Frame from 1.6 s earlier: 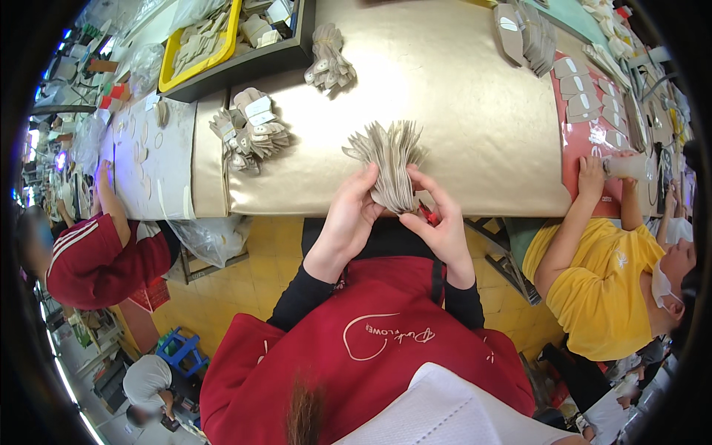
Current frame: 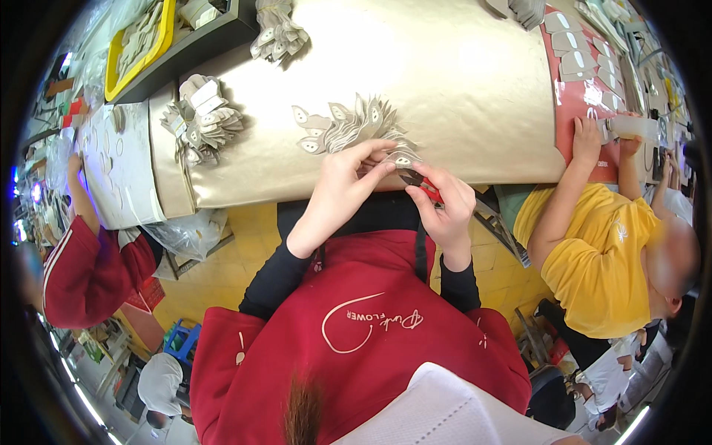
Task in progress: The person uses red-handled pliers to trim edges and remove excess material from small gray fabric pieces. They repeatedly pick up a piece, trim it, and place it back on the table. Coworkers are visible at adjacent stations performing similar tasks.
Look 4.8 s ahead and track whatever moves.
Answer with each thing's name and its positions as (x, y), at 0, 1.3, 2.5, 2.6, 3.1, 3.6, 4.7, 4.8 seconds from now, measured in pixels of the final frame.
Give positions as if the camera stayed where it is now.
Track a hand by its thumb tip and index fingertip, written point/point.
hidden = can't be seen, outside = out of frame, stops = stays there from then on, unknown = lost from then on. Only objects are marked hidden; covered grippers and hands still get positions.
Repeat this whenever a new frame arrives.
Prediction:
red-handled snips: (425, 187) (437, 168) (393, 155) (391, 152) (471, 146) (391, 112) stops
bundle of gray fabric pieces: (362, 133) (358, 129) (348, 131) (345, 131) (415, 104) (356, 104) stops
left hand: (388, 166)/(393, 146) (365, 182)/(384, 162) (330, 150)/(321, 133) (327, 147)/(307, 135) (370, 115)/(371, 89) (321, 117)/(302, 94) (322, 116)/(311, 102) (322, 116)/(312, 102)
right hand: (410, 181)/(413, 165) (422, 165)/(427, 148) (373, 151)/(396, 108) (370, 155)/(390, 112) (430, 143)/(449, 103) (370, 119)/(384, 96) (377, 119)/(388, 100) (376, 119)/(389, 99)

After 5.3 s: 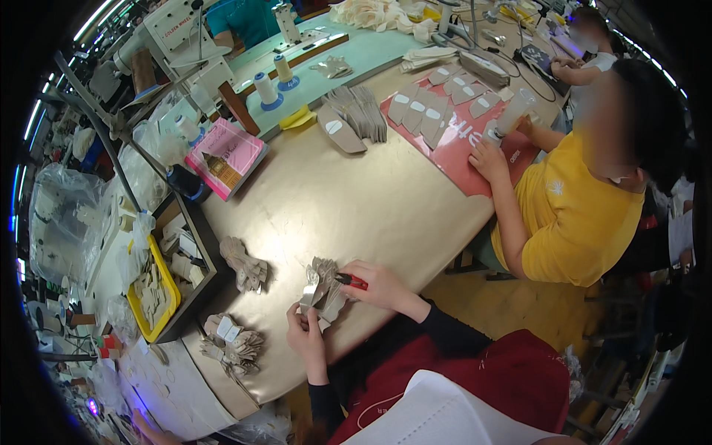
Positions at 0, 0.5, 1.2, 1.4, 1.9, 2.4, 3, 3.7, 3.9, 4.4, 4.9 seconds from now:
red-handled snips: (353, 281) (353, 281) (354, 279) (354, 279) (400, 269) (373, 292) (370, 296) (366, 311) (402, 274) (392, 260) (386, 260)
left hand: (310, 308)/(299, 303) (313, 308)/(301, 303) (311, 308)/(299, 301) (304, 316)/(288, 304) (333, 345)/(322, 322) (330, 293)/(328, 287) (331, 303)/(332, 296) (333, 321)/(330, 317) (340, 321)/(333, 310) (344, 305)/(332, 293) (342, 306)/(331, 293)
right hand: (343, 288)/(342, 271) (343, 287)/(342, 271) (345, 287)/(345, 271) (344, 286)/(343, 271) (390, 260)/(383, 243) (363, 297)/(354, 280) (360, 303)/(351, 285) (357, 320)/(353, 307) (385, 278)/(387, 266) (385, 262)/(383, 251) (382, 262)/(381, 253)

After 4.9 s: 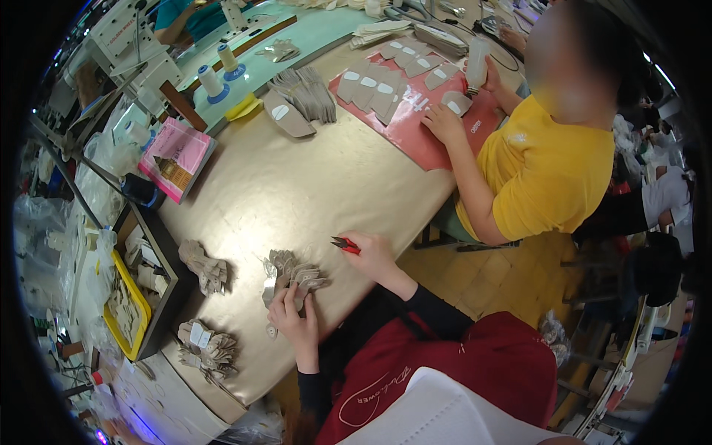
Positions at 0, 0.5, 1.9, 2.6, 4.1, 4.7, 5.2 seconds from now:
red-handled snips: (347, 245) (347, 244) (343, 252) (345, 240) (351, 243) (330, 263) (318, 269)
bundle of gray fabric pieces: (289, 280) (290, 279) (284, 280) (287, 275) (277, 251) stops
left hand: (308, 296)/(295, 285) (309, 296)/(295, 283) (305, 296)/(291, 284) (307, 287)/(291, 276) (296, 266)/(284, 252) (301, 274)/(296, 259) (291, 275)/(293, 271)
right hand: (343, 246)/(341, 237) (343, 246)/(341, 238) (341, 253)/(338, 244) (342, 242)/(339, 233) (346, 244)/(343, 234) (325, 268)/(313, 254) (314, 273)/(306, 263)

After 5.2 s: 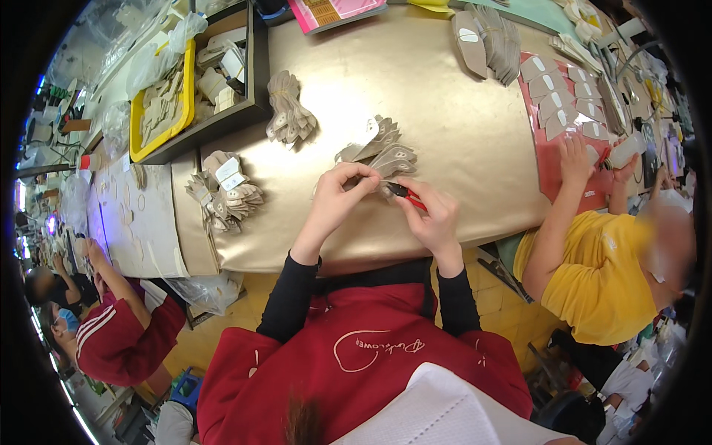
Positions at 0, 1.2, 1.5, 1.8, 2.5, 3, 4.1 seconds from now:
red-handled snips: (407, 195) (401, 197) (398, 198) (395, 200) (424, 197) (400, 215) (397, 212)
left hand: (373, 179)/(375, 176) (369, 185)/(374, 183) (370, 187)/(375, 185) (369, 187)/(375, 187) (372, 190)/(377, 185) (361, 200)/(363, 200) (357, 206)/(360, 206)
right hand: (399, 195)/(401, 182) (395, 201)/(396, 189) (392, 202)/(392, 191) (391, 203)/(391, 193) (413, 197)/(415, 175) (394, 218)/(387, 197) (385, 210)/(388, 200)

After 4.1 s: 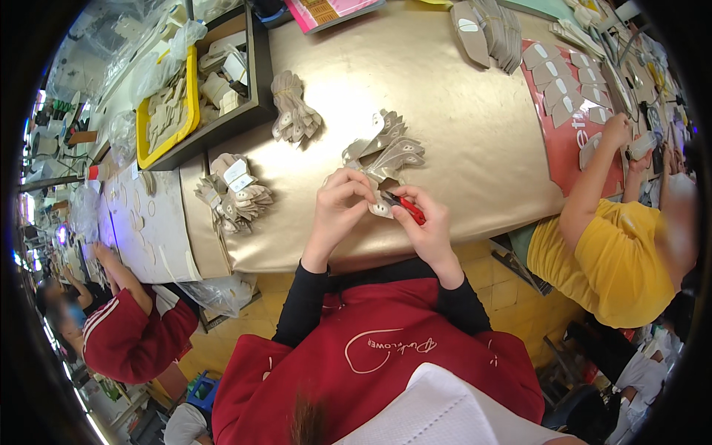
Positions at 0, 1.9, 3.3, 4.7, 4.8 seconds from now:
red-handled snips: (406, 206) (433, 186) (449, 178) (395, 175) (395, 174)
left hand: (367, 201)/(369, 201) (390, 181)/(393, 165) (371, 178)/(370, 185) (382, 171)/(384, 165) (382, 171)/(384, 165)
right hand: (394, 205)/(396, 194) (419, 184)/(421, 168) (436, 175)/(439, 154) (400, 185)/(393, 161) (400, 185)/(392, 160)

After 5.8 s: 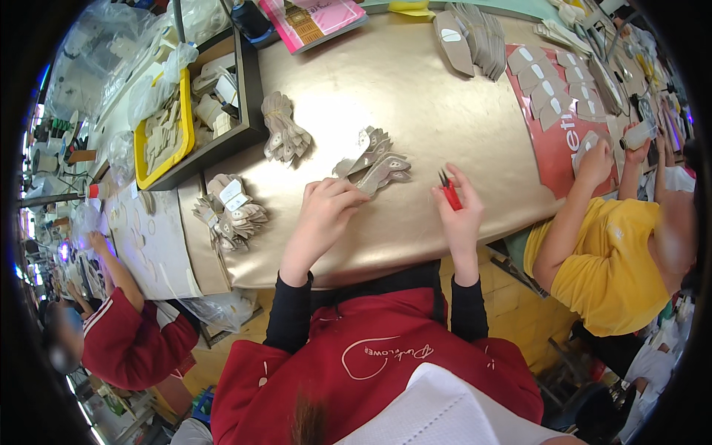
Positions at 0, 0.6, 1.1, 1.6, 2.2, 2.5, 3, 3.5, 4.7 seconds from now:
red-handled snips: (449, 191) (415, 184) (423, 194) (437, 189) (451, 184) (411, 186) (402, 200) (396, 195) (407, 186)
left hand: (360, 211)/(364, 199) (381, 186)/(377, 174) (380, 184)/(377, 177) (372, 182)/(375, 179) (361, 191)/(363, 193) (374, 190)/(375, 176) (373, 182)/(375, 182) (368, 182)/(374, 181) (365, 182)/(372, 184)
right hand: (439, 188)/(446, 165) (403, 180)/(410, 176) (408, 189)/(413, 170) (388, 193)/(378, 174) (437, 179)/(444, 160) (404, 189)/(410, 174) (400, 199)/(400, 177) (386, 197)/(378, 177) (406, 191)/(407, 174)

